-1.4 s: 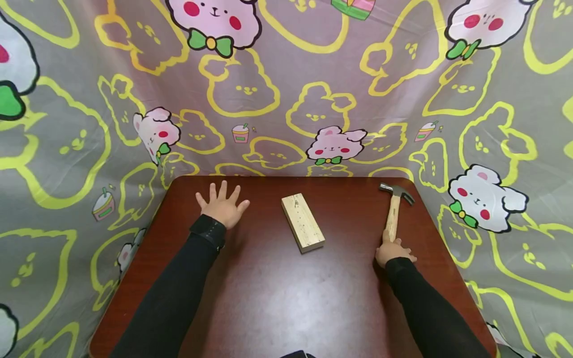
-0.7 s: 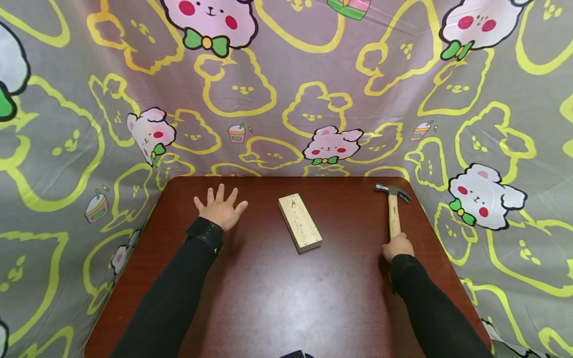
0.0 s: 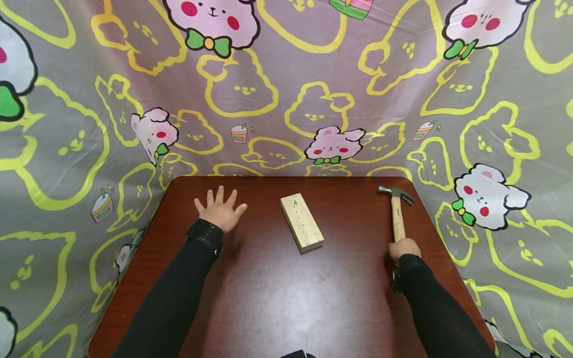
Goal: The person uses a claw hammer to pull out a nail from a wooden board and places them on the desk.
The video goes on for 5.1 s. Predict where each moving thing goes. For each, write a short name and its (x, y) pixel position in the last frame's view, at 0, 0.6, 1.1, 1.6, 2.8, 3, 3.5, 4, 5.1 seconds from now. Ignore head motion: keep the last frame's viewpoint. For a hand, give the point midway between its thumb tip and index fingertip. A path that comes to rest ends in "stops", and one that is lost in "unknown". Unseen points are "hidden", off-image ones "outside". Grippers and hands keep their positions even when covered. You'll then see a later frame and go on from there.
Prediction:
claw hammer with wooden handle: (397, 215) (406, 210) (401, 206) (383, 193) (336, 194) (332, 197) (323, 206) (318, 213) (313, 219)
right hand: (389, 250) (402, 247) (404, 240) (395, 225) (368, 222) (365, 223) (359, 227) (355, 230) (351, 234)

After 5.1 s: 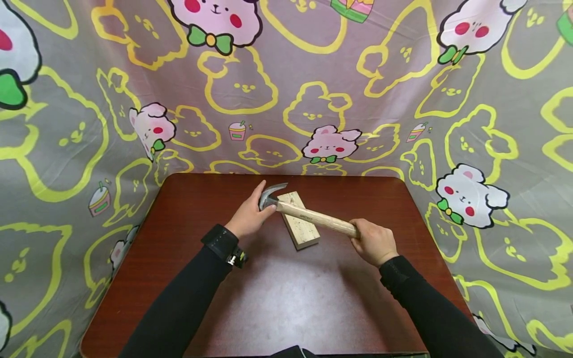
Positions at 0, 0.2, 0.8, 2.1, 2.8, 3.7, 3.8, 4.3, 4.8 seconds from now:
claw hammer with wooden handle: (311, 216) (311, 216) (315, 216) (329, 200) (337, 202) (350, 203) (350, 203) (357, 203) (364, 204)
left hand: (266, 192) (268, 195) (267, 205) (270, 208) (280, 213) (292, 217) (293, 217) (293, 225) (278, 229)
right hand: (347, 231) (347, 231) (352, 224) (382, 177) (358, 180) (346, 194) (347, 194) (349, 196) (357, 195)

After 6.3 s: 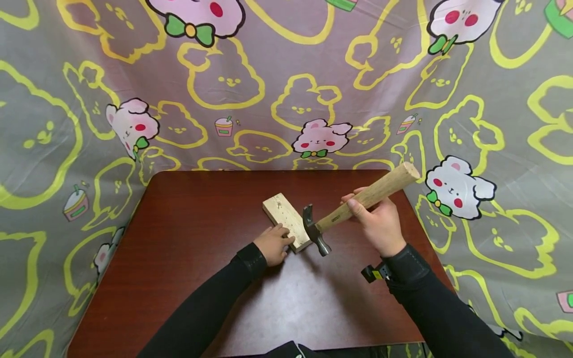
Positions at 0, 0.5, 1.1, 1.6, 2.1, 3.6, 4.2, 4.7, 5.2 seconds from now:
claw hammer with wooden handle: (355, 205) (348, 207) (330, 209) (308, 205) (298, 199) stops
small wooden board: (288, 222) (292, 234) (301, 243) stops
left hand: (286, 246) (292, 258) (298, 271) (299, 272) (298, 271) (298, 270) (298, 269) (297, 270) (296, 265)
right hand: (344, 197) (339, 199) (320, 199) (296, 195) (286, 188) (286, 184) (293, 187) (290, 169) (293, 161)

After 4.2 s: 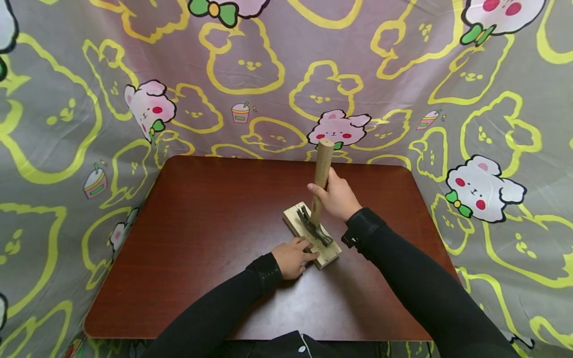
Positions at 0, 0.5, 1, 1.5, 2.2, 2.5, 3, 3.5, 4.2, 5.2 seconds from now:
left hand: (309, 261) (308, 262) (307, 257) (298, 249) stops
right hand: (309, 178) (308, 159) (312, 151) (313, 152) (313, 156) (314, 157) stops

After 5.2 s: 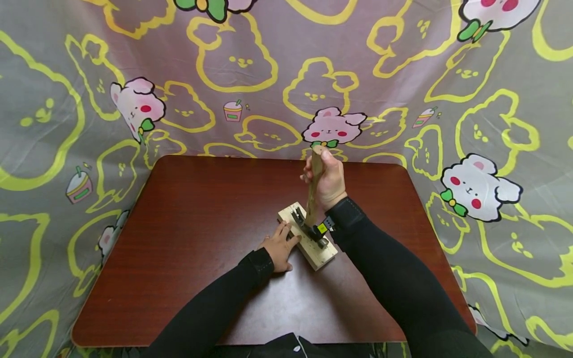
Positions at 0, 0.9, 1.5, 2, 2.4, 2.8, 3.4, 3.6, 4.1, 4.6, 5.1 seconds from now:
claw hammer with wooden handle: (313, 194) (314, 192) (312, 196) (313, 198) (314, 199) (323, 203) (328, 200) (337, 195) (356, 193) (377, 199) (388, 200)
small metal nail: hidden hidden hidden hidden hidden (289, 206) (295, 199) (299, 193) (306, 189) (315, 195) (320, 205)
left hand: (294, 252) (293, 251) (294, 251) (295, 250) (294, 249) (288, 248) (291, 246) (291, 246) (291, 246) (287, 237) (287, 233)
right hand: (311, 160) (311, 159) (297, 162) (299, 164) (302, 167) (329, 180) (335, 177) (348, 173) (378, 171) (407, 179) (422, 172)

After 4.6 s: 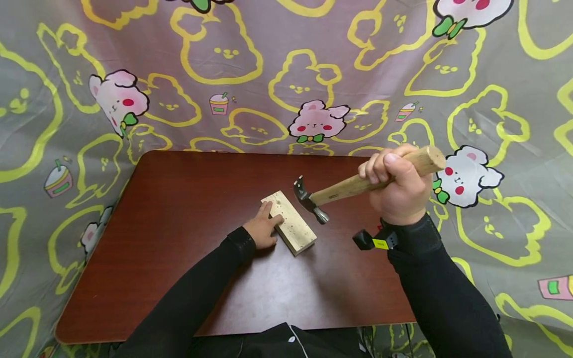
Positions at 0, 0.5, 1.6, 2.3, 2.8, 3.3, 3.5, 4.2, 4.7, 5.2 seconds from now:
claw hammer with wooden handle: (356, 184) (366, 184) (338, 176) (327, 174) (327, 177) (332, 183) (336, 195) (343, 197) (345, 199) (349, 198)
small metal nail: (298, 182) (302, 191) (282, 218) (276, 220) (278, 222) (285, 213) (258, 186) (210, 180) (169, 203) hidden
left hand: (274, 230) (275, 226) (283, 231) (278, 230) (276, 229) (267, 213) (254, 190) (207, 181) (166, 207) (155, 230)
right hand: (383, 165) (397, 156) (344, 133) (329, 132) (329, 138) (325, 147) (322, 158) (330, 160) (334, 162) (339, 163)

